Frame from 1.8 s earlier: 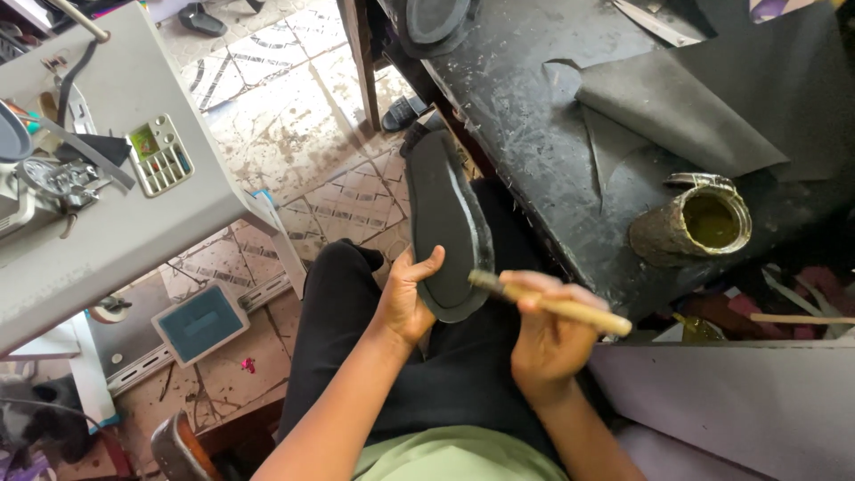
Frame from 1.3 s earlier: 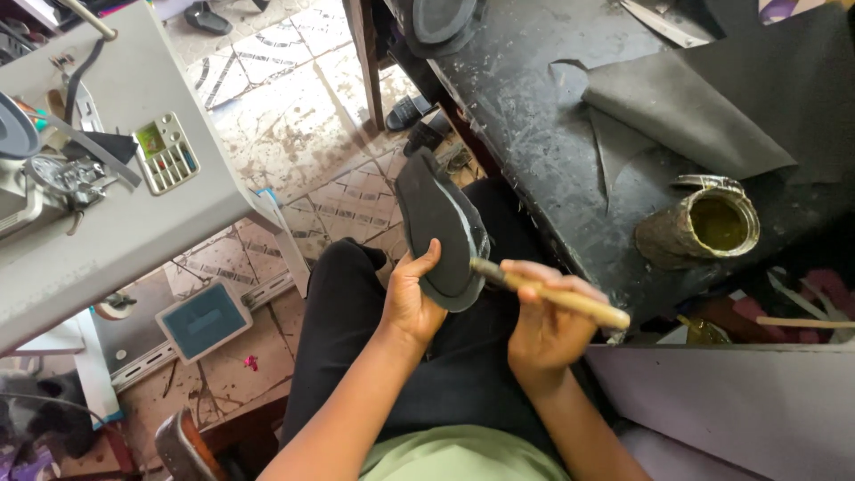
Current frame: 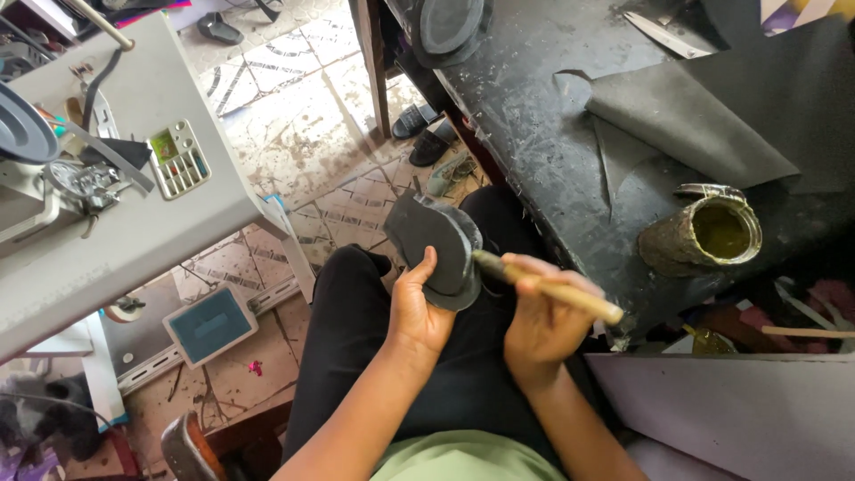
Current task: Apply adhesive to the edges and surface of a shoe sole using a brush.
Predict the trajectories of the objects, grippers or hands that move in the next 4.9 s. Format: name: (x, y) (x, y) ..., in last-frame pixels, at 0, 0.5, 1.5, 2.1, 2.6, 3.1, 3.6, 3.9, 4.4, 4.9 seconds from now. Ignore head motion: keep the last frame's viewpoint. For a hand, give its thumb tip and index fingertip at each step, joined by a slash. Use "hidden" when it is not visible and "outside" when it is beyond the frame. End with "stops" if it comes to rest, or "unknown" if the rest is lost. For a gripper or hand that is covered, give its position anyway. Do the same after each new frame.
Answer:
black shoe sole: (433, 247) (429, 243) (428, 237) (429, 238) (433, 233) (441, 236) (441, 234) (434, 230) (423, 226) (422, 222)
wooden-handled glue brush: (546, 286) (594, 293) (566, 274) (556, 291) (567, 274) (564, 275) (591, 271) (565, 262) (561, 266) (552, 262)
left hand: (426, 248)/(440, 240) (429, 250)/(433, 231) (449, 271)/(451, 249) (454, 281)/(458, 255) (456, 285)/(465, 260) (460, 294)/(468, 263) (456, 296)/(466, 262) (450, 278)/(455, 249) (437, 265)/(441, 246) (435, 265)/(441, 245)
right hand: (528, 281)/(559, 275) (568, 284)/(603, 277) (541, 271)/(571, 259) (535, 280)/(565, 274) (540, 268)/(570, 261) (535, 271)/(565, 260) (559, 259)/(588, 254) (547, 256)/(578, 249) (540, 262)/(573, 253) (530, 256)/(563, 246)

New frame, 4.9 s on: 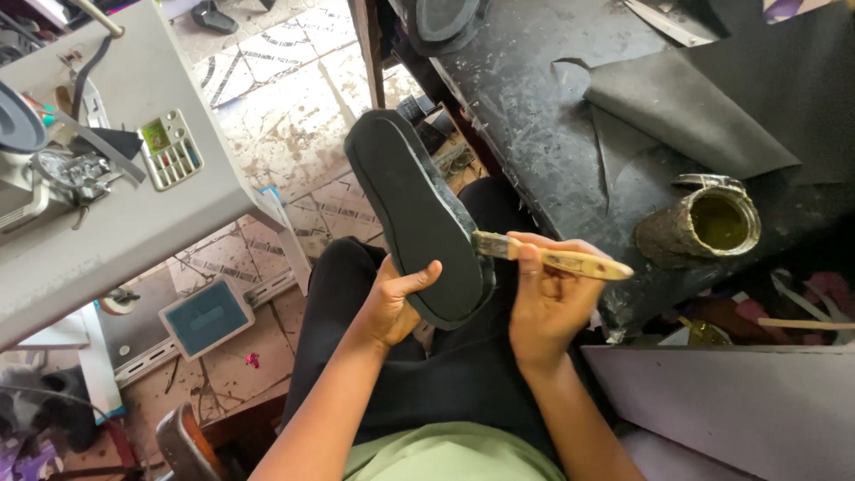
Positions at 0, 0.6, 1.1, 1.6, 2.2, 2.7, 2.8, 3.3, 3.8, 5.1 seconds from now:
black shoe sole: (419, 218) (396, 219) (397, 223) (407, 221) (393, 223) (410, 236) (410, 239) (419, 231) (426, 230) (428, 228)
wooden-handled glue brush: (552, 258) (538, 275) (536, 285) (554, 275) (538, 293) (640, 292) (745, 292) (804, 205) (770, 193) (826, 231)
left hand: (433, 261)/(440, 241) (412, 248)/(420, 229) (405, 241)/(424, 230) (414, 243)/(431, 229) (400, 240)/(420, 225) (412, 241)/(419, 228) (415, 246)/(418, 233) (436, 263)/(433, 234) (435, 256)/(438, 236) (445, 264)/(444, 234)
right hand: (529, 252)/(563, 242) (518, 272)/(548, 260) (513, 277)/(541, 268) (523, 268)/(554, 260) (508, 286)/(540, 277) (608, 282)/(653, 281) (716, 274)/(761, 284) (778, 191)/(795, 194) (721, 189)/(747, 196) outside/(835, 246)

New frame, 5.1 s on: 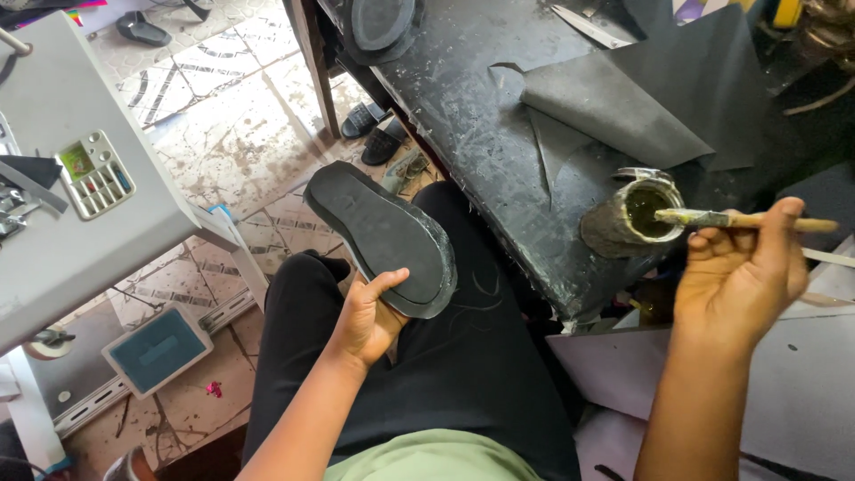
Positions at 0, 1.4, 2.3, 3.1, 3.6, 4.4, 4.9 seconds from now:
black shoe sole: (382, 238) (372, 246) (368, 240) (370, 245) (367, 241) (365, 235) (357, 237)
wooden-handled glue brush: (744, 220) (487, 277) (480, 303) (493, 285) (490, 296) (494, 288) (526, 299)
left hand: (401, 273)/(399, 243) (384, 262)/(388, 245) (381, 259)/(389, 247) (380, 262)/(390, 247) (380, 261)/(389, 243) (385, 268)/(392, 245) (370, 260)/(378, 242)
right hand: (790, 211)/(753, 233) (459, 270)/(480, 255) (455, 294)/(469, 281) (465, 284)/(479, 271) (468, 286)/(485, 275) (463, 279)/(479, 270) (492, 284)/(516, 272)

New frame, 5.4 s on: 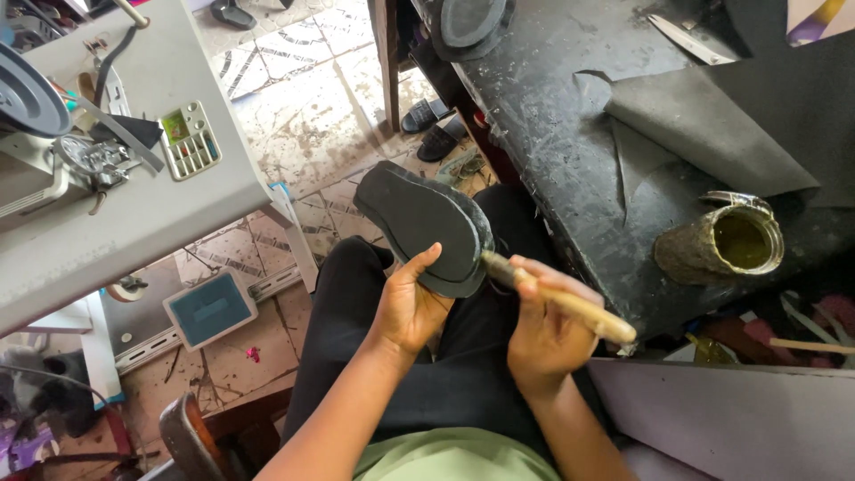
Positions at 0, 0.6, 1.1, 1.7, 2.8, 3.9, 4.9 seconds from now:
black shoe sole: (425, 227) (428, 232) (433, 232) (422, 226) (441, 227) stops
wooden-handled glue brush: (557, 297) (543, 315) (589, 285) outside (795, 210) outside (728, 257)
left hand: (433, 245)/(442, 231) (429, 240)/(440, 227) (435, 244)/(445, 230) (444, 248)/(447, 230) (467, 267)/(467, 242) (475, 276)/(465, 237) (470, 266)/(463, 231)
right hand: (520, 285)/(547, 275) (513, 296)/(538, 288) (554, 267)/(585, 264) outside (755, 205)/(802, 210) outside outside

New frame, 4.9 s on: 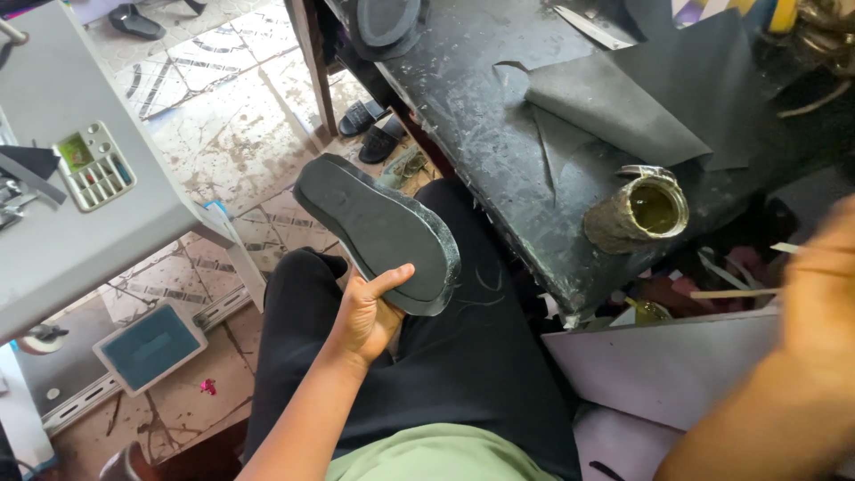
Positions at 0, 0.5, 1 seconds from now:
wooden-handled glue brush: (627, 236) (553, 255) (503, 282)
left hand: (408, 270)/(398, 237) (391, 259)/(391, 237) (381, 253)/(391, 240)
right hand: outside (549, 253)/(557, 244) (489, 275)/(501, 262)

